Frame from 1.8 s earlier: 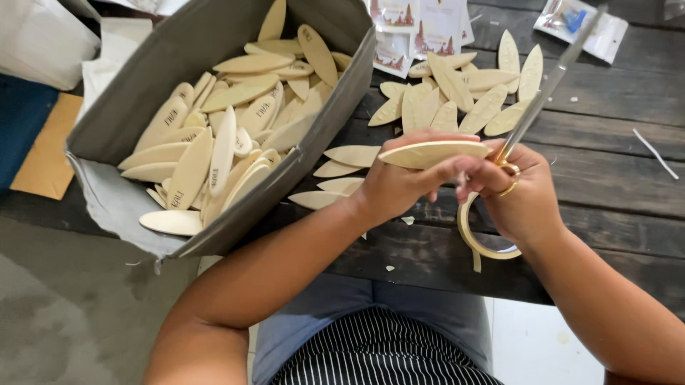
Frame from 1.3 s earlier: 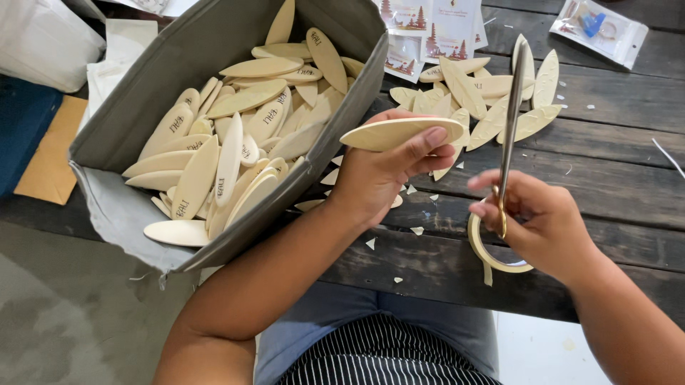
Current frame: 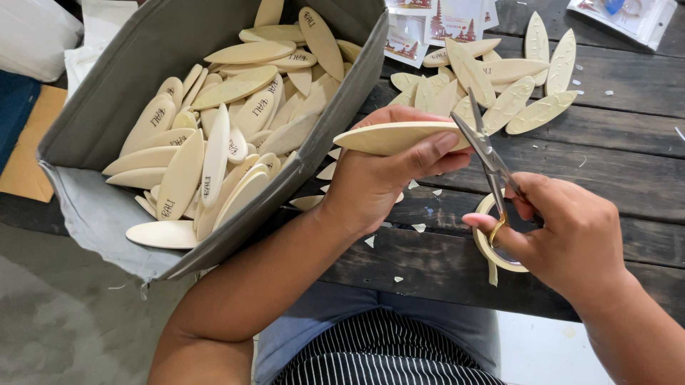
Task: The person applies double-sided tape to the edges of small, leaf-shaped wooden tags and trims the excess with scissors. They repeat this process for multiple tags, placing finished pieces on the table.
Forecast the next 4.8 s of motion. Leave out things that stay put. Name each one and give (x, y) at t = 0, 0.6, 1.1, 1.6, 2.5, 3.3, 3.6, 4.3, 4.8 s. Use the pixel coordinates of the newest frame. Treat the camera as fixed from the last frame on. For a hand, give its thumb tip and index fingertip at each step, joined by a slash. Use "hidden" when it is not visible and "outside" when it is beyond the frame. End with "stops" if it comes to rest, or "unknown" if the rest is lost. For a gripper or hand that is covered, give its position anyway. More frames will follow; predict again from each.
gold-handled scissors: (490, 166) (536, 155) (499, 173) (497, 175) (497, 165) (486, 159) (516, 150) (606, 127) (605, 129)
leaf-shaped wooden tag: (401, 138) (406, 139) (411, 142) (418, 140) (421, 134) (416, 140) (406, 132) (410, 120) (415, 101)
left hand: (445, 144)/(442, 128) (448, 140)/(441, 130) (450, 158)/(448, 139) (451, 164)/(451, 142) (445, 134)/(448, 125) (445, 140)/(444, 125) (443, 132)/(441, 113) (441, 144)/(439, 131) (432, 124)/(424, 97)
right hand: (467, 220)/(524, 213) (486, 231)/(514, 212) (477, 234)/(532, 192) (478, 224)/(542, 198) (452, 229)/(518, 220) (458, 196)/(526, 220) (479, 198)/(513, 209) (577, 173)/(627, 160) (584, 183)/(647, 149)

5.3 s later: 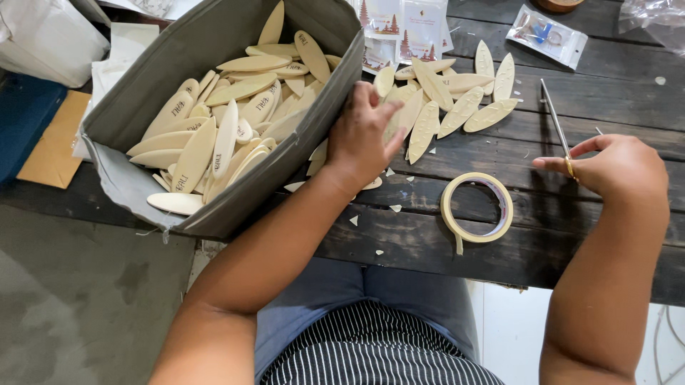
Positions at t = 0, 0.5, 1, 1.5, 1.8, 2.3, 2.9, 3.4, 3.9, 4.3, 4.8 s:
gold-handled scissors: (557, 128) (544, 123) stops
leaf-shaped wooden tag: (382, 83) (369, 91) stops
leaf-shaped wooden tag: (369, 183) (369, 183) (369, 183) (369, 183) (369, 183) (369, 183) (369, 183) (369, 183) (355, 181) (402, 107) (421, 103)
left hand: (401, 130)/(398, 106) (410, 144)/(404, 144) (415, 176)/(403, 174) (410, 157)/(405, 155) (410, 169)/(419, 167) (411, 129)/(422, 123) (307, 93)/(266, 49) (336, 86)/(307, 46) (352, 195)/(352, 173) (401, 115)/(398, 109) (412, 110)/(427, 73)
right hand: (533, 162)/(574, 163) (539, 161)/(569, 156) (450, 164)/(434, 157) (483, 124)/(471, 116) (503, 111)/(490, 103) (520, 103)/(506, 96) (514, 106)/(499, 99) (509, 107)/(495, 101) (496, 109)/(486, 107) (458, 179)/(475, 196) (440, 212)/(467, 221)

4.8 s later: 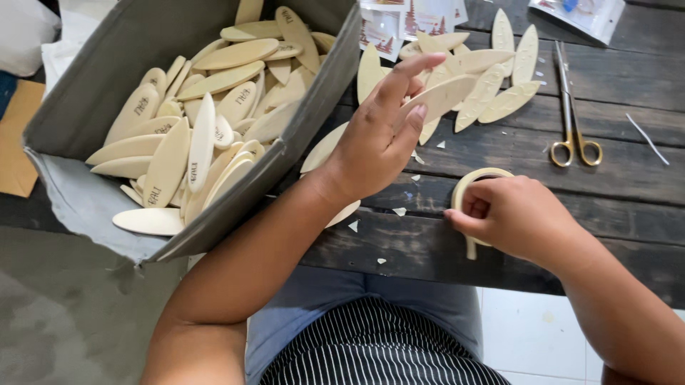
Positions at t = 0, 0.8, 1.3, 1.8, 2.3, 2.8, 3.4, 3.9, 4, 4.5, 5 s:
roll of double-sided tape: (487, 205) (528, 116) (517, 130) (513, 132) (512, 127) (525, 125) (522, 141) (555, 149) (551, 145) (550, 156) (549, 168)
leaf-shaped wooden tag: (433, 101) (463, 118) (406, 94) (410, 101) (421, 113) (443, 145) (433, 128) (427, 125) (426, 126) (428, 105) (449, 124)
left hand: (421, 107)/(442, 62) (442, 143)/(467, 110) (412, 114)/(420, 96) (424, 120)/(433, 99) (438, 131)/(436, 124) (471, 184)/(451, 168) (457, 151)/(442, 153) (455, 146)/(440, 148) (456, 148)/(442, 146) (422, 112)/(443, 111) (433, 120)/(451, 110)
right hand: (449, 216)/(479, 227) (471, 120)/(493, 115) (450, 157)/(471, 148) (444, 171)/(479, 161) (468, 147)/(485, 166) (512, 131)/(513, 91) (474, 182)/(480, 128) (485, 145)/(481, 103) (480, 156)/(476, 121) (483, 128)/(490, 123) (477, 130)/(487, 131)

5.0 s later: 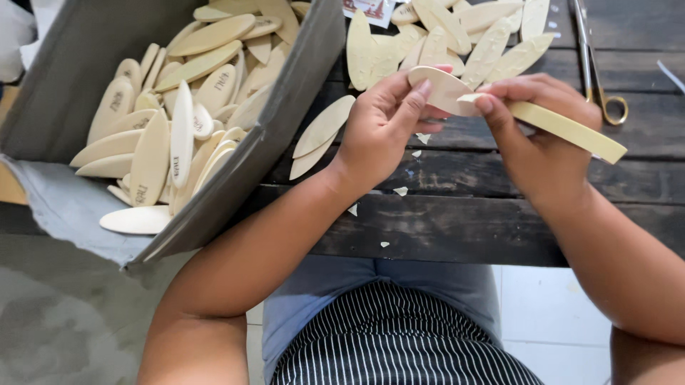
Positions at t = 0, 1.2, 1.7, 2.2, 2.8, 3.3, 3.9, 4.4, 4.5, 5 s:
roll of double-sided tape: (563, 130) (559, 158) (557, 159) (557, 158) (551, 161) (566, 157) (569, 162) (569, 162) (568, 161) (560, 158)
leaf-shaped wooden tag: (445, 91) (464, 115) (465, 114) (469, 111) (459, 103) (486, 95) (497, 96) (499, 97) (499, 96) (505, 88)
left hand: (426, 88)/(448, 75) (453, 122)/(476, 97) (454, 123)/(475, 93) (458, 126)/(476, 90) (445, 110)/(461, 87) (449, 113)/(471, 84) (460, 118)/(480, 89) (461, 119)/(483, 93) (462, 120)/(483, 93) (461, 118)/(476, 93)
right hand: (478, 94)/(490, 94) (464, 108)/(480, 109) (469, 107)/(482, 109) (470, 105)/(483, 109) (461, 117)/(478, 98) (476, 110)/(503, 116) (485, 111)/(515, 121) (488, 112)/(515, 121) (484, 113)/(516, 119) (473, 112)/(502, 115)

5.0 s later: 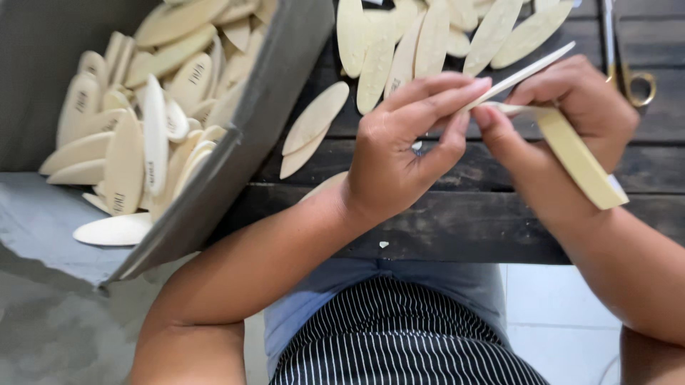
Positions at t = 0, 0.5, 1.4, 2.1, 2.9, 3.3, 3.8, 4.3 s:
roll of double-sided tape: (580, 157) (583, 156) (604, 169) (607, 172) (592, 160) (593, 161) (592, 160) (589, 152)
leaf-shaped wooden tag: (518, 77) (500, 63) (542, 88) (544, 86) (513, 91) (514, 92) (521, 90) (490, 100)
left hand: (465, 113)/(483, 83) (451, 90)/(465, 67) (473, 132)/(492, 105) (475, 132)/(495, 104) (470, 119)/(475, 100) (471, 120)/(478, 101) (475, 125)/(480, 106) (461, 126)/(469, 115)
right hand: (480, 103)/(513, 106) (469, 112)/(498, 101) (508, 123)/(541, 130) (508, 119)/(549, 125) (496, 103)/(536, 103) (489, 108)/(515, 106) (499, 102)/(523, 109) (476, 105)/(516, 78)

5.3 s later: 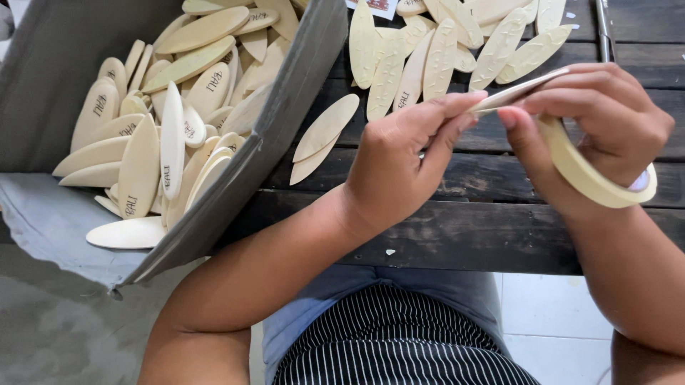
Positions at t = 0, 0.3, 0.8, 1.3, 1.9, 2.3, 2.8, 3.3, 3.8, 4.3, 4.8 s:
roll of double-sided tape: (597, 160) (601, 168) (605, 172) (601, 174) (591, 163) (588, 164) (605, 160) (604, 170) (604, 171) (601, 156) (591, 161)
leaf-shaped wooden tag: (514, 92) (523, 100) (534, 100) (537, 101) (480, 126) (482, 124) (490, 100) (509, 108) (513, 109) (497, 116) (481, 122)
left hand: (470, 124)/(481, 94) (478, 134)/(493, 104) (483, 136)/(499, 111) (483, 137)/(500, 111) (472, 131)/(462, 132) (476, 135)/(481, 128) (460, 120)/(461, 108) (477, 135)/(487, 108) (480, 140)/(491, 113) (461, 137)/(487, 113) (472, 127)/(473, 121)
right hand: (498, 108)/(523, 112) (516, 108)/(539, 111) (522, 106)/(541, 109) (516, 110)/(537, 125) (482, 125)/(518, 104) (482, 125)/(516, 104) (481, 124)/(530, 106) (511, 116)/(536, 118) (515, 112)/(537, 118) (500, 111)/(555, 90) (490, 117)/(524, 115)

